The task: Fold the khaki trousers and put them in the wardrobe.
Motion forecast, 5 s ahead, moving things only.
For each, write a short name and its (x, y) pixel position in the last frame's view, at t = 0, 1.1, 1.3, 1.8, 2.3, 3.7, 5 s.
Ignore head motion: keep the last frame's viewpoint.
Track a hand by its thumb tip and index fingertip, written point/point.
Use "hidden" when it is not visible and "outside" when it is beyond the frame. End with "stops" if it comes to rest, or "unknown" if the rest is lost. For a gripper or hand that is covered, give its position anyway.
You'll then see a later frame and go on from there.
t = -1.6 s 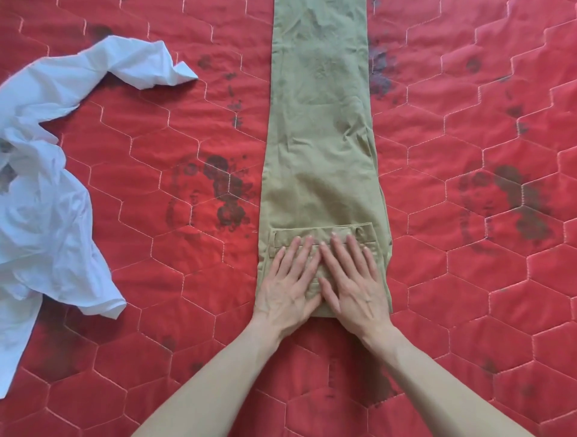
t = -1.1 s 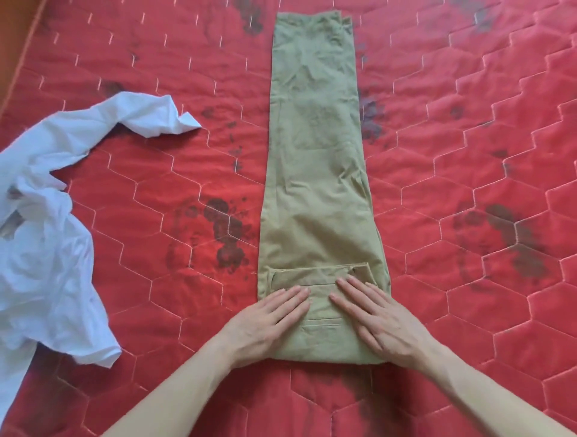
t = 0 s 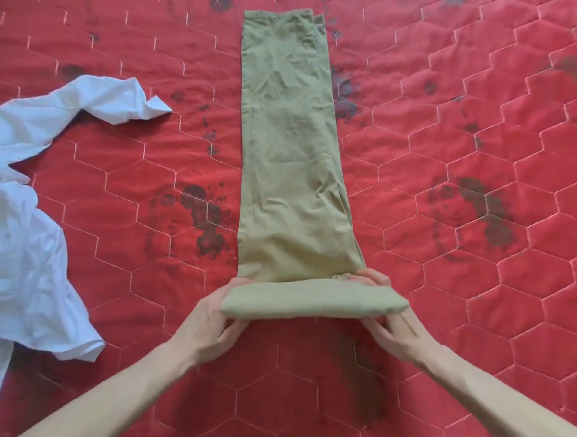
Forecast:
khaki trousers: (296, 194) (292, 164) (291, 165) (293, 166) (292, 164) (283, 210) (284, 220)
left hand: (253, 306)/(259, 286) (271, 239)/(261, 216) (289, 240)/(275, 209) (302, 239)/(284, 208) (307, 254)/(305, 215) (230, 265)/(243, 273) (284, 310)/(275, 246)
right hand: (357, 307)/(348, 278) (314, 232)/(314, 203) (311, 227)/(320, 196) (351, 201)/(352, 215) (316, 228)/(317, 201) (352, 267)/(346, 256) (299, 273)/(307, 233)

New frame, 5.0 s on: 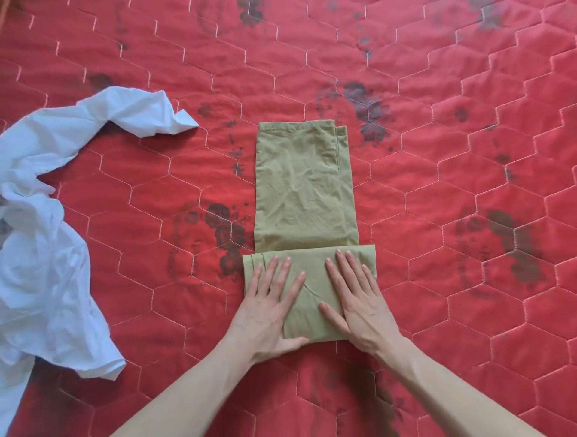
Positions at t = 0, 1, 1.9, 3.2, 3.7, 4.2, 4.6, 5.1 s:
khaki trousers: (307, 243) (308, 250) (298, 226) (295, 224) (291, 178) (281, 174) stops
left hand: (307, 338)/(299, 272) (270, 277)/(272, 253) (296, 253)/(285, 220) (266, 283)/(290, 241) (234, 179)/(231, 162) (250, 178)/(219, 173) (278, 189)/(266, 163) (276, 183)/(224, 165)
right hand: (323, 301)/(332, 260) (360, 287)/(365, 257) (307, 238)/(312, 208) (347, 274)/(328, 231) (331, 158)/(357, 141) (325, 163)/(341, 158) (311, 179)/(326, 157) (313, 178)/(340, 161)

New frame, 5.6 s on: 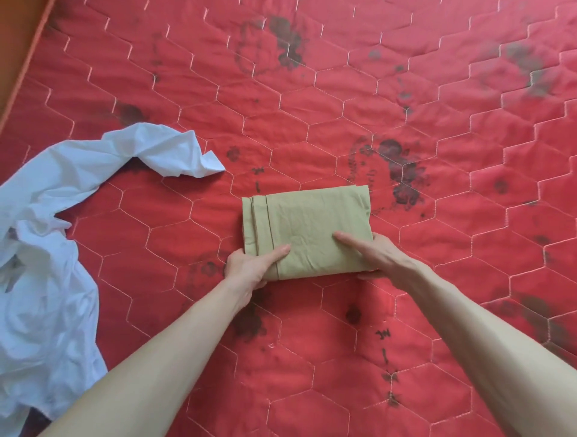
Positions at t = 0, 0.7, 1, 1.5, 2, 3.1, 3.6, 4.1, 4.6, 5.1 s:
khaki trousers: (307, 232) (319, 243) (453, 321) hidden hidden hidden hidden hidden hidden hidden
left hand: (288, 246)/(262, 250) (266, 297)/(275, 281) unknown
right hand: (335, 234)/(349, 239) (372, 273)/(385, 233) unknown

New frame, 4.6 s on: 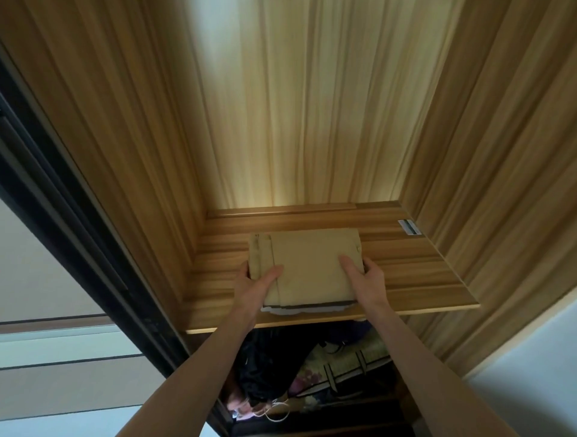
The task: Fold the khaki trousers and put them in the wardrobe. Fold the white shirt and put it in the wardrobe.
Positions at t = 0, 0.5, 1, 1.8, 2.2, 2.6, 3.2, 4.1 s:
left hand: (284, 267)/(266, 259) (283, 262)/(268, 257) (284, 261)/(267, 242) (288, 275)/(276, 259) (297, 284)/(282, 259) (352, 285)/(346, 254) outside unknown
right hand: (341, 255)/(345, 258) (336, 255)/(340, 258) (330, 261)/(343, 244) (326, 273)/(339, 252) (347, 288)/(367, 260) (415, 302)/(454, 280) outside unknown

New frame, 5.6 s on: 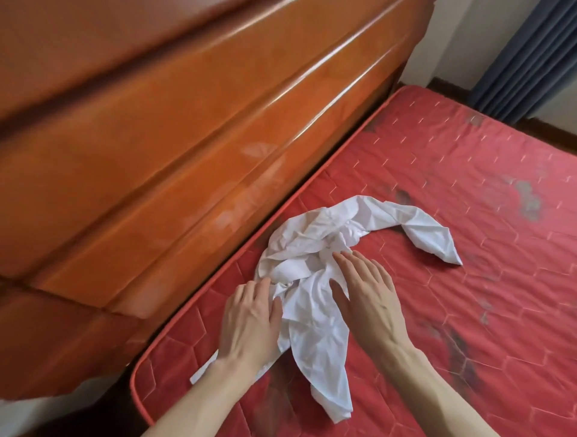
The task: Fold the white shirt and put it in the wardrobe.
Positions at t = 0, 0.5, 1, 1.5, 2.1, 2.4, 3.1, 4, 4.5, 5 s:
white shirt: (316, 270) (308, 287) (311, 273) (374, 271) outside hidden hidden hidden hidden hidden
left hand: (279, 299)/(273, 285) (279, 278)/(275, 273) (290, 264)/(276, 268) (404, 181)/(400, 180) unknown
right hand: (335, 287)/(337, 257) (303, 262)/(296, 247) (318, 239)/(318, 238) (547, 138)/(564, 152) unknown

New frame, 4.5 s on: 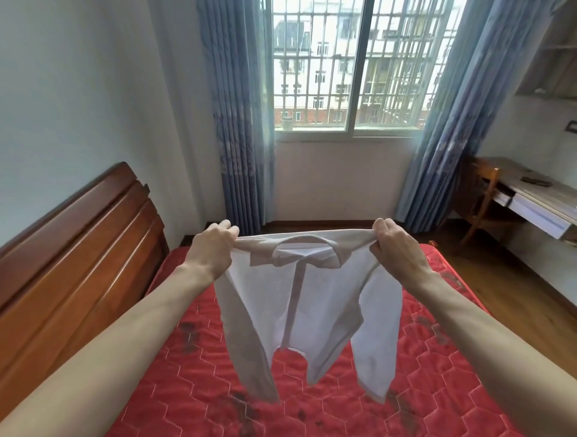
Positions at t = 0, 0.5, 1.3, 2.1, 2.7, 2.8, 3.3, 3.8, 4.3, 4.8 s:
white shirt: (302, 302) (307, 304) (304, 309) (306, 418) (296, 409) (296, 403) (295, 412) (297, 421) (307, 416) (305, 406)
left hand: (220, 244)/(229, 245) (249, 247)/(236, 240) (238, 247)/(223, 268) (228, 334)/(219, 346) (249, 353)/(247, 365) (251, 349)/(251, 358) (254, 341)/(253, 344) (304, 369)/(301, 357) (334, 364)/(330, 352) (349, 376)/(342, 359)
right hand: (383, 240)/(381, 237) (376, 227)/(384, 230) (389, 250)/(393, 260) (377, 334)/(389, 349) (346, 346)/(351, 354) (346, 345)/(349, 350) (336, 342)/(336, 342) (354, 387)/(365, 393) (382, 376)/(389, 382) (406, 379)/(412, 380)

